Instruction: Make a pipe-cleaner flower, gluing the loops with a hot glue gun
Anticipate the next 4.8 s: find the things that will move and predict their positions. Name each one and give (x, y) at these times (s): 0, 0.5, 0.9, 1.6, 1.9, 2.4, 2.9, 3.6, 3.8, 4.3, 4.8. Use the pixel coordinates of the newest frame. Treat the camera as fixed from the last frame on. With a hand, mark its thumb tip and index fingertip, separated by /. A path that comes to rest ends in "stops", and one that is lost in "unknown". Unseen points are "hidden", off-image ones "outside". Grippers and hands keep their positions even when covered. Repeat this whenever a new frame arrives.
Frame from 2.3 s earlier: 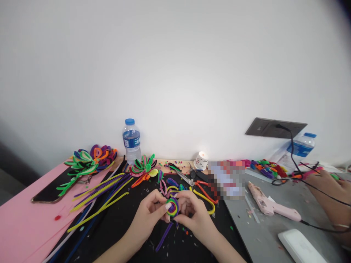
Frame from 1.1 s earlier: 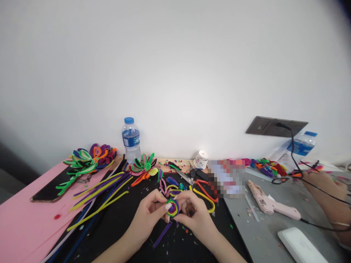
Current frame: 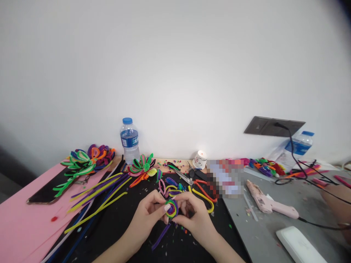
left hand: (169, 205)/(163, 207) (169, 205)/(163, 207) (170, 206)/(163, 208) (171, 207)/(163, 209) (171, 207)/(164, 208) (171, 206)/(168, 203) (171, 207)/(168, 204) (171, 206)/(169, 203) (170, 205)/(168, 203) (171, 205)/(170, 204) (170, 206)/(170, 200)
right hand: (170, 220)/(174, 203) (171, 219)/(175, 205) (171, 219)/(176, 208) (170, 220)/(176, 210) (171, 220)/(176, 209) (171, 220)/(177, 209) (171, 220)/(177, 210) (171, 219)/(176, 208) stops

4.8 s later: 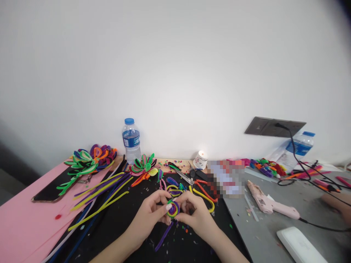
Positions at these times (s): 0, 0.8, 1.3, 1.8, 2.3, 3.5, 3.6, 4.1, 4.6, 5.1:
left hand: (172, 204)/(171, 199) (173, 204)/(172, 203) (172, 204)/(171, 206) (172, 203)/(169, 199) (172, 203)/(168, 200) (172, 203)/(165, 206) (172, 203)/(165, 206) (172, 204)/(165, 207) (172, 204)/(172, 196) (172, 204)/(175, 197)

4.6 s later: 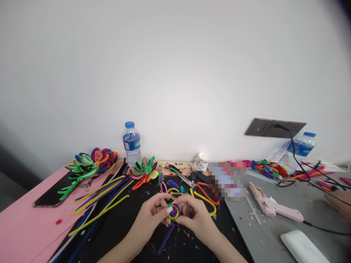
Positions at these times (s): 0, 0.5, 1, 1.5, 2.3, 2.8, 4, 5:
green, yellow and purple pipe-cleaner coil with purple tail: (174, 212) (173, 211) (173, 209) (171, 204) (171, 204) (172, 204) (172, 206) (176, 212)
left hand: (173, 207)/(173, 199) (173, 207)/(175, 200) (172, 205)/(174, 198) (169, 201)/(171, 197) (171, 202)/(169, 201) (170, 202)/(167, 204) (172, 203)/(166, 206) (175, 211)/(169, 212)
right hand: (174, 220)/(174, 206) (173, 220)/(174, 206) (173, 222)/(173, 203) (178, 210)/(178, 198) (176, 211)/(181, 204) (175, 215)/(179, 205) (181, 200)/(179, 199) (192, 191)/(195, 199)

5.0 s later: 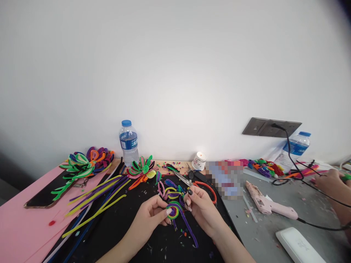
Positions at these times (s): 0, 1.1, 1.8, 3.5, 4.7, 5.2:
green, yellow and purple pipe-cleaner coil with purple tail: (173, 211) (150, 182) (129, 168) (162, 192) (165, 198) (166, 203)
pink hot glue gun: (266, 204) (266, 204) (266, 204) (248, 190) (195, 201) (195, 200)
left hand: (172, 210)/(166, 211) (147, 185)/(144, 184) (125, 171)/(121, 170) (160, 189)/(159, 185) (165, 195)/(163, 190) (165, 199)/(161, 199)
right hand: (189, 190)/(192, 198) (220, 158)/(218, 168) (210, 141)/(204, 138) (240, 193)/(229, 179) (189, 207)/(186, 203) (188, 206)/(185, 202)

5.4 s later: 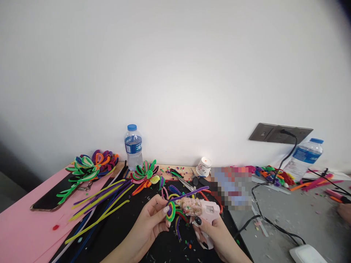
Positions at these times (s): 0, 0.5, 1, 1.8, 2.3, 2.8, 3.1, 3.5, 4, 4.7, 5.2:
right hand: (195, 216)/(191, 212) (194, 217)/(191, 214) (195, 218)/(193, 218) (195, 219)/(193, 219) (196, 221)/(193, 220) (195, 222)/(191, 216) (197, 223)/(192, 212) (196, 222)/(189, 208) (196, 222)/(192, 218) (195, 223)/(196, 225) (197, 223)/(199, 232)

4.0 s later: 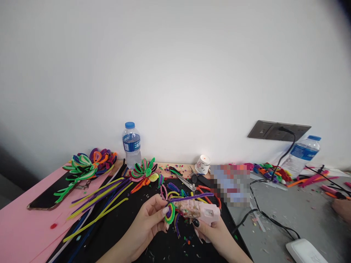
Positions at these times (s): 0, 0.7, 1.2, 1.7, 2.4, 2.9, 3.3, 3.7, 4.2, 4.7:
left hand: (169, 208)/(164, 210) (169, 208)/(164, 209) (168, 206)/(161, 209) (165, 203)/(160, 204) (165, 202)/(161, 203) (166, 205)/(161, 207) stops
right hand: (194, 220)/(190, 216) (193, 220)/(194, 222) (195, 220)/(197, 229) (192, 226)/(193, 228) (191, 227)/(193, 228) (193, 219)/(196, 228) (193, 219)/(197, 229) (193, 217)/(196, 226) (191, 219)/(191, 220) (193, 217)/(190, 213)

